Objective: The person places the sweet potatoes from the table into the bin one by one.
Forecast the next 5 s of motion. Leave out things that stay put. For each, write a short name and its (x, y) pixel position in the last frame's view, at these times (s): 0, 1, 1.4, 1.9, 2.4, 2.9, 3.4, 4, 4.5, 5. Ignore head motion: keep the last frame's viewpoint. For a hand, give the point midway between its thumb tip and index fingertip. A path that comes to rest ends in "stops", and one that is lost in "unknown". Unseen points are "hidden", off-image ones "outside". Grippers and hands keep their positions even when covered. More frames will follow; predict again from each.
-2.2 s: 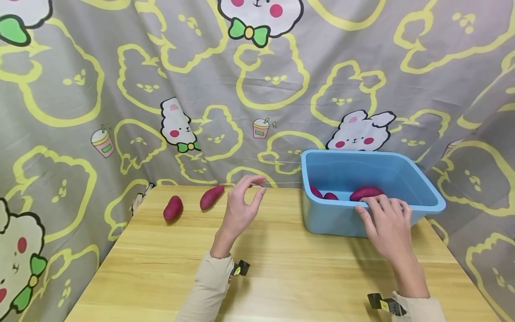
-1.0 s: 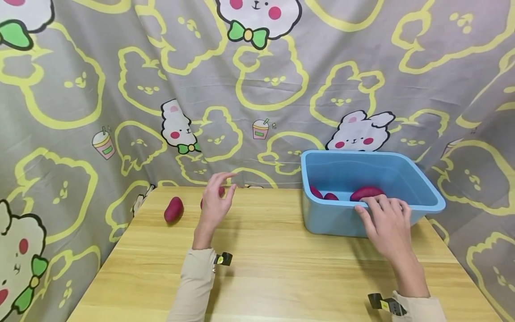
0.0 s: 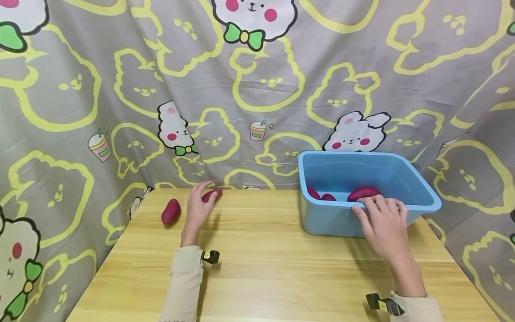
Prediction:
long purple sweet potato: (210, 198) (212, 198) (213, 199) (213, 198) (213, 198) (213, 195) (212, 195) (211, 190) (213, 189) (213, 186)
left hand: (214, 189) (212, 195) (212, 199) (211, 200) (210, 198) (211, 195) (210, 195) (207, 191) (212, 190) (212, 185)

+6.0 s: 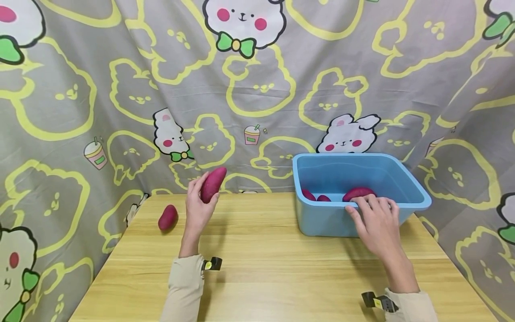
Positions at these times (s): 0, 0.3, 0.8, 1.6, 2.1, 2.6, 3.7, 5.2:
long purple sweet potato: (212, 185) (213, 184) (216, 183) (226, 183) (232, 184) (240, 184) (253, 183) (285, 179)
left hand: (212, 184) (214, 183) (216, 182) (226, 183) (233, 183) (242, 183) (255, 182) (285, 180)

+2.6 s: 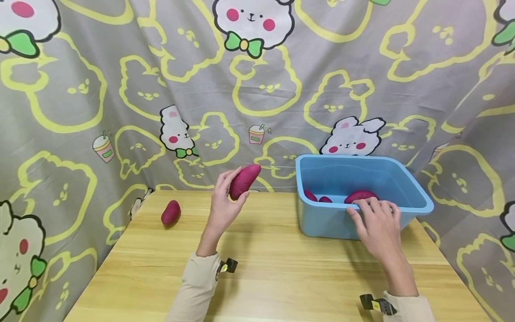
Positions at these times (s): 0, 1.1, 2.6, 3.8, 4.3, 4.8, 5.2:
long purple sweet potato: (244, 182) (257, 182) (288, 179) (315, 178) (323, 182) (324, 185) (331, 192)
left hand: (246, 181) (259, 181) (288, 180) (315, 179) (320, 180) (325, 182) (331, 188)

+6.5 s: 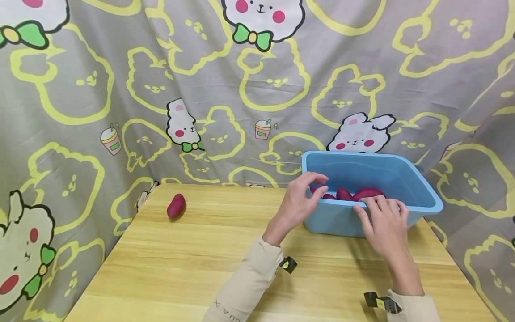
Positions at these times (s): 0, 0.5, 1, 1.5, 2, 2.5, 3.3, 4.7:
left hand: (330, 186) (317, 185) (302, 187) (286, 187) (274, 188) (261, 185) (232, 177) (198, 177)

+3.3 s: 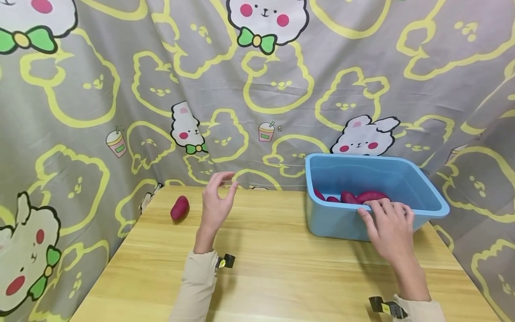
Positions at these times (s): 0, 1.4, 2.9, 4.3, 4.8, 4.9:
left hand: (236, 179) (202, 179) (182, 194) (182, 204) stops

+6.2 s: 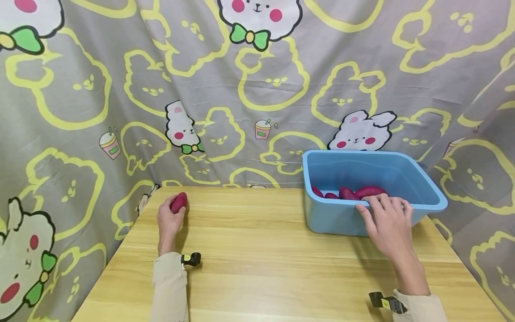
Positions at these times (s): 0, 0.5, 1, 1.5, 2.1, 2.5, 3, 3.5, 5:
plump purple sweet potato: (178, 203) (177, 199) (178, 197) (177, 193) (178, 190) (179, 188) (182, 186) (188, 182) (206, 178)
left hand: (177, 202) (177, 199) (178, 195) (177, 193) (178, 189) (179, 187) (182, 184) (188, 181) (208, 177)

